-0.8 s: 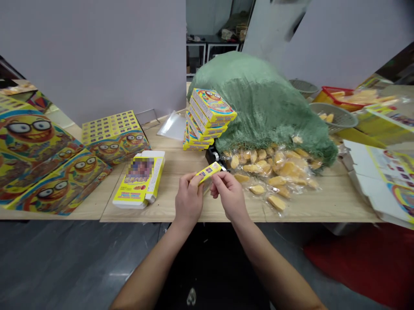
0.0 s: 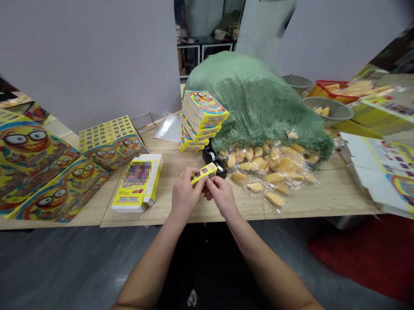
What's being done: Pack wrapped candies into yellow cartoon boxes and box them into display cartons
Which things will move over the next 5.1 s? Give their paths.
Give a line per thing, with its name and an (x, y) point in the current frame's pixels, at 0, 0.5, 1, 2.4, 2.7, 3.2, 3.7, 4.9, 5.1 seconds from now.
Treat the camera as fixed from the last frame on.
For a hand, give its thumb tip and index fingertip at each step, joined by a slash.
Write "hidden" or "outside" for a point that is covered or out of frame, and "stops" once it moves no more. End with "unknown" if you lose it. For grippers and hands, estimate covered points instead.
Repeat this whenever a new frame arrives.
yellow cartoon candy box: (204, 175) (194, 185) (186, 195) stops
pair of wrapped yellow candies: (247, 183) (247, 183) (250, 180) (212, 192) (209, 191) (204, 191) hidden hidden hidden
wrapped yellow candy: hidden hidden hidden hidden hidden hidden hidden (239, 193) (225, 204)
wrapped yellow candy: (275, 199) (275, 199) (275, 199) (275, 199) (275, 199) (275, 199) (275, 199) (280, 172) (230, 189)
left hand: (202, 178)/(198, 174) (175, 189)/(178, 171) (214, 187)/(217, 183) (207, 208)/(197, 181) (204, 210)/(197, 182) (201, 208)/(197, 183) (200, 207)/(198, 184) (240, 199)/(241, 194) (223, 209)/(221, 195)
right hand: (203, 178)/(205, 186) (211, 190)/(207, 179) (259, 193)/(251, 181) (210, 199)/(207, 189) (211, 202)/(205, 189) (204, 200)/(200, 189) (200, 190)/(194, 192) (280, 175)/(275, 170) (232, 198)/(232, 183)

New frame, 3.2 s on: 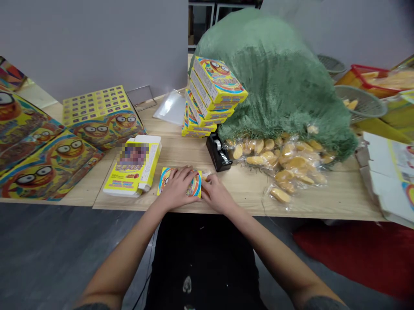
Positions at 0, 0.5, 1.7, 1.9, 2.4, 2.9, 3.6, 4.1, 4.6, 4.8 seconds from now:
yellow cartoon candy box: (180, 183) (181, 181) (183, 183) (183, 183) (182, 184) (183, 184) (183, 183) (182, 182) (211, 177) (216, 177)
wrapped yellow candy: hidden hidden (244, 189) (227, 198) (214, 195) (208, 193) (206, 191) hidden hidden hidden
wrapped yellow candy: (281, 195) (281, 195) (299, 171) (235, 182) (217, 179) (214, 178) (209, 178) hidden hidden hidden
left hand: (201, 200)/(199, 173) (200, 199)/(200, 174) (244, 195)/(246, 189) (224, 204)/(224, 188) (204, 201)/(200, 173) (205, 201)/(201, 174) (204, 201)/(202, 173) (203, 200)/(202, 172) (205, 179)/(210, 156) (205, 177)/(199, 161)
right hand: (204, 191)/(201, 180) (201, 181)/(195, 182) (295, 175)/(290, 168) (234, 192)/(237, 176) (221, 200)/(212, 188) (211, 199)/(209, 191) (212, 189)/(205, 182) (208, 182)/(203, 184) (225, 182)/(218, 172) (253, 168)/(250, 154)

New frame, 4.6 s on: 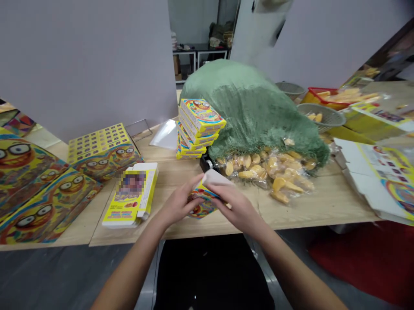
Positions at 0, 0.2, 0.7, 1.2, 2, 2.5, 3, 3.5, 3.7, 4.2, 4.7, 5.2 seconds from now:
yellow cartoon candy box: (204, 198) (210, 197) (208, 204) (205, 202) (210, 202) (210, 202) (211, 202) (211, 201) (210, 203) (204, 192) (200, 187) (201, 186)
left hand: (200, 201)/(202, 179) (200, 199)/(194, 184) (198, 201)/(190, 191) (199, 205)/(191, 190) (199, 201)/(203, 198) (196, 204)/(203, 199) (196, 213)/(207, 205) (198, 208)/(205, 201) (199, 219)/(208, 208) (196, 205)/(202, 195) (195, 194)/(197, 188) (193, 195)/(193, 190)
right hand: (218, 201)/(210, 193) (240, 185)/(236, 173) (219, 203)/(205, 193) (210, 198)/(202, 190) (222, 200)/(214, 196) (224, 204)/(215, 196) (226, 207)/(216, 200) (222, 203)/(215, 197) (222, 207)/(216, 200) (230, 174)/(227, 177) (224, 183)/(224, 189) (206, 190)/(211, 172)

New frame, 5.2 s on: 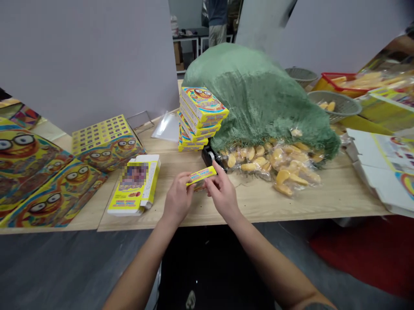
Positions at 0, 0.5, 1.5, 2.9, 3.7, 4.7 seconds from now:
yellow cartoon candy box: (201, 176) (200, 175) (199, 86) (211, 92) stops
yellow cartoon candy box: (133, 183) (133, 183) (129, 188) (199, 218) (208, 226) (206, 224)
left hand: (193, 184)/(193, 179) (193, 185)/(200, 176) (157, 184)/(146, 173) (194, 219)/(206, 194) (206, 200)/(199, 196) (201, 199)/(194, 189)
right hand: (207, 180)/(212, 161) (203, 177)/(210, 163) (225, 87)/(231, 95) (211, 206)/(217, 188) (227, 202)/(223, 189) (215, 202)/(204, 190)

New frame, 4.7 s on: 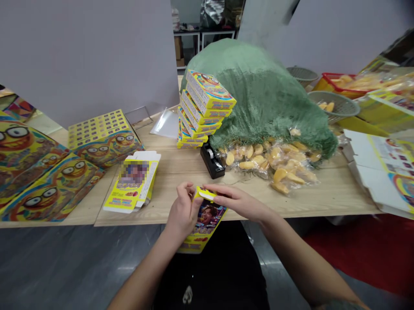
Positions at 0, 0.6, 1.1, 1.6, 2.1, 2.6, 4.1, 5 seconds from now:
yellow cartoon candy box: (203, 220) (204, 225) (203, 217) (203, 225) (193, 177) (191, 176) (190, 192) (184, 199)
left hand: (198, 196)/(191, 186) (209, 201)/(198, 178) (200, 191)/(202, 186) (199, 193)/(202, 188) (185, 186)/(188, 178) (183, 184)/(186, 177) unknown
right hand: (213, 199)/(202, 187) (213, 193)/(203, 188) (222, 197)/(219, 188) (218, 200)/(212, 191) (227, 167)/(227, 168) (224, 166)/(222, 172) (197, 204)/(196, 199) (303, 187)/(295, 184)

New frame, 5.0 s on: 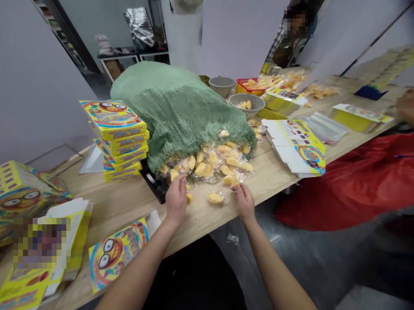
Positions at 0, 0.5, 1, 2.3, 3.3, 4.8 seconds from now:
yellow cartoon candy box: (120, 251) (120, 251) (110, 256) (114, 256) (114, 249) (105, 258)
wrapped yellow candy: (188, 197) (183, 225) (184, 223) (154, 249) hidden hidden
wrapped yellow candy: (215, 198) (187, 205) (183, 214) (161, 230) hidden hidden
wrapped yellow candy: (231, 181) (213, 199) (213, 199) (213, 199) (213, 199) (173, 211)
wrapped yellow candy: hidden hidden (194, 197) (194, 197) (194, 197) (171, 226)
left hand: (184, 180)/(188, 177) (160, 214)/(165, 212) (152, 249)/(149, 227) (143, 266)/(131, 225) (141, 264)/(133, 225) (159, 196)/(171, 193)
right hand: (238, 186)/(234, 183) (189, 219)/(185, 205) (186, 228)/(181, 212) (157, 244)/(149, 234) (141, 233)/(136, 235) (217, 181)/(220, 174)

